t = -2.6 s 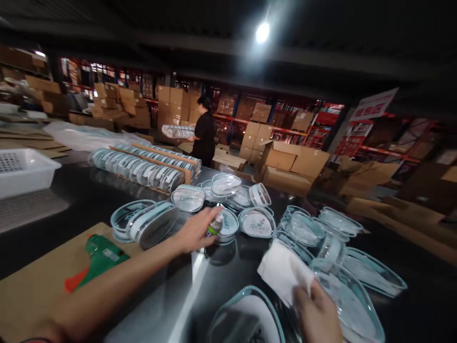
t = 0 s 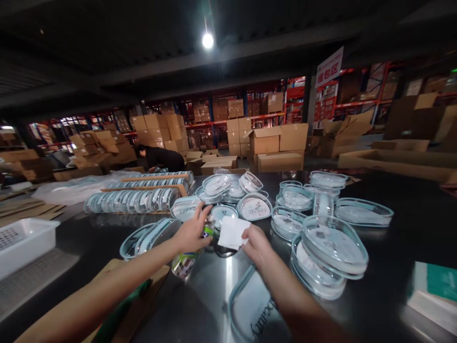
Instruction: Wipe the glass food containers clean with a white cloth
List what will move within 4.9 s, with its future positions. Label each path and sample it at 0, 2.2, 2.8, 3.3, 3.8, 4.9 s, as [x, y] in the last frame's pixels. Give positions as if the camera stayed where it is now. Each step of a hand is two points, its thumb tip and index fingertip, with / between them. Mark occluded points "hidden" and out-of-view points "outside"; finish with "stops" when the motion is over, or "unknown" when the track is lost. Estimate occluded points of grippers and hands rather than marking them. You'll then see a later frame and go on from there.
green spray can: [193, 250] [193, 227] stops
white cloth: [233, 233] [264, 292] [254, 305] [276, 318] [287, 286] [295, 298]
clear oval container with pale blue rim: [257, 307] [252, 306] [260, 305] [263, 310] [267, 313] [265, 309]
left hand: [209, 236]/[211, 206] outside/[244, 275] outside/[249, 280] outside/[250, 282] outside/[252, 284] outside/[251, 282]
right hand: [238, 214]/[234, 215] outside/[249, 300] outside/[249, 307] outside/[254, 313] outside/[264, 299] outside/[277, 307]

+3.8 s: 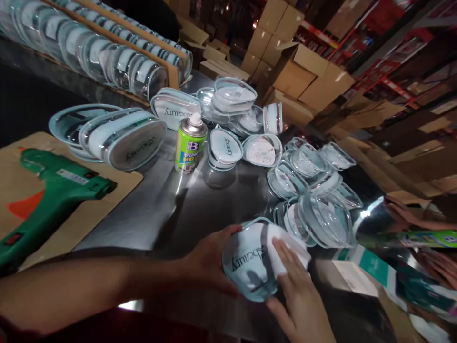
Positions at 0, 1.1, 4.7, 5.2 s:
white cloth: [287, 250] [287, 258] [319, 278] [302, 253]
clear oval container with pale blue rim: [253, 259] [252, 254] [242, 245] [242, 245]
left hand: [243, 302]/[244, 229] [242, 292]/[242, 225] [342, 341]/[327, 317] [298, 290]/[287, 281]
right hand: [247, 298]/[257, 250] [257, 299]/[263, 254] unknown

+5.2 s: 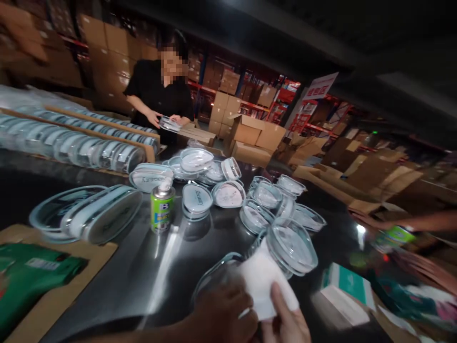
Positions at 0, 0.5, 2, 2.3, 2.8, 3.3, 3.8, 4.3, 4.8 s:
green spray can: [162, 208] [167, 199] [180, 243] [178, 242] [171, 218] [166, 206] [167, 199] stops
white cloth: [265, 281] [258, 242] [215, 229] [219, 228] [227, 224] [252, 249] [272, 279] [238, 263] [237, 271]
clear oval container with pale blue rim: [216, 278] [216, 278] [216, 278] [216, 278] [216, 278] [216, 278] [233, 297] [225, 299] [223, 311]
left hand: [262, 319]/[255, 316] [179, 202]/[156, 180] [203, 245]/[215, 222] [202, 244]/[216, 219] [185, 207]/[183, 177] [184, 202]/[164, 173] outside/[222, 256] outside/[221, 253] outside/[221, 253]
right hand: [272, 292]/[270, 286] [260, 251]/[266, 262] [216, 210]/[211, 212] unknown

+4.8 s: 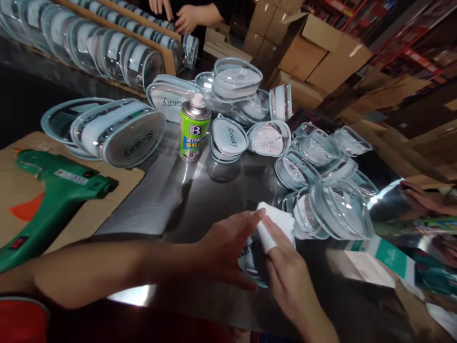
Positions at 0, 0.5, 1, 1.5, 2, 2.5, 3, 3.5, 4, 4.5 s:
white cloth: [276, 227] [275, 225] [290, 227] [275, 223] [253, 267] [304, 234] [289, 222] [287, 228] [287, 237] [283, 226]
clear oval container with pale blue rim: [256, 257] [257, 253] [266, 246] [258, 246] [271, 245] [268, 253] [267, 253] [265, 255] [265, 255] [263, 252]
left hand: [262, 291]/[264, 207] [263, 295]/[265, 212] [264, 294]/[265, 210] [263, 288]/[263, 206] [264, 280]/[264, 209] [258, 301]/[272, 228] [256, 297]/[265, 242] stops
right hand: [269, 262]/[262, 228] [281, 253]/[266, 223] [286, 247]/[269, 219] [276, 255]/[262, 225] [261, 278]/[244, 249] [308, 249]/[296, 226] [297, 246]/[282, 222] [294, 246]/[282, 239] [294, 246]/[284, 248] [292, 240]/[283, 243]

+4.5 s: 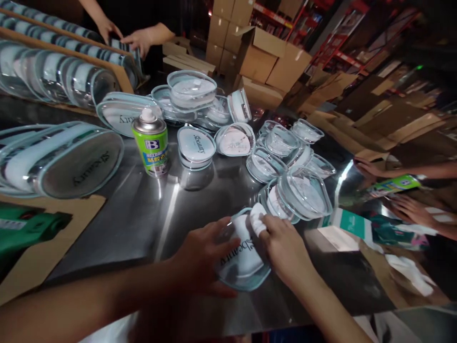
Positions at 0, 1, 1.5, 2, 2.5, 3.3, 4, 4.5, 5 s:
white cloth: [258, 220] [264, 229] [255, 228] [304, 284] [300, 264] [271, 238] [266, 252] [269, 239] [264, 254]
clear oval container with pale blue rim: [243, 251] [247, 257] [242, 255] [243, 242] [246, 235] [246, 257] [243, 255] [245, 253] [242, 256]
left hand: [238, 300]/[241, 242] [240, 305]/[235, 214] [242, 298]/[238, 215] [232, 280]/[223, 211] [224, 274]/[218, 207] [231, 297]/[238, 215] [234, 293]/[239, 216] [236, 294]/[240, 215] [233, 293]/[237, 212]
right hand: [266, 232]/[260, 236] [261, 240]/[256, 248] [260, 246]/[257, 258] [316, 288]/[302, 271] [310, 269]/[303, 254] [283, 245]/[266, 243] [281, 262]/[267, 264] [282, 257]/[268, 260] [279, 260]/[263, 259]

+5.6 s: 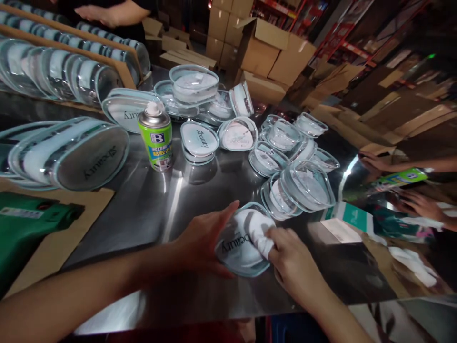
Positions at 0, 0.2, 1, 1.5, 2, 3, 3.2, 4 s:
white cloth: [261, 232] [280, 225] [322, 258] [262, 218] [242, 232] [244, 251] [272, 223] [276, 249]
left hand: [237, 277]/[240, 201] [239, 280]/[242, 203] [237, 277]/[238, 200] [242, 276]/[241, 200] [244, 275]/[240, 199] [243, 287]/[240, 204] stops
right hand: [280, 244]/[268, 248] [286, 241]/[271, 242] [333, 264]/[317, 260] [268, 234]/[257, 235] [246, 239]/[241, 244] [254, 269]/[248, 280] [272, 234]/[264, 243] [285, 263]/[265, 254]

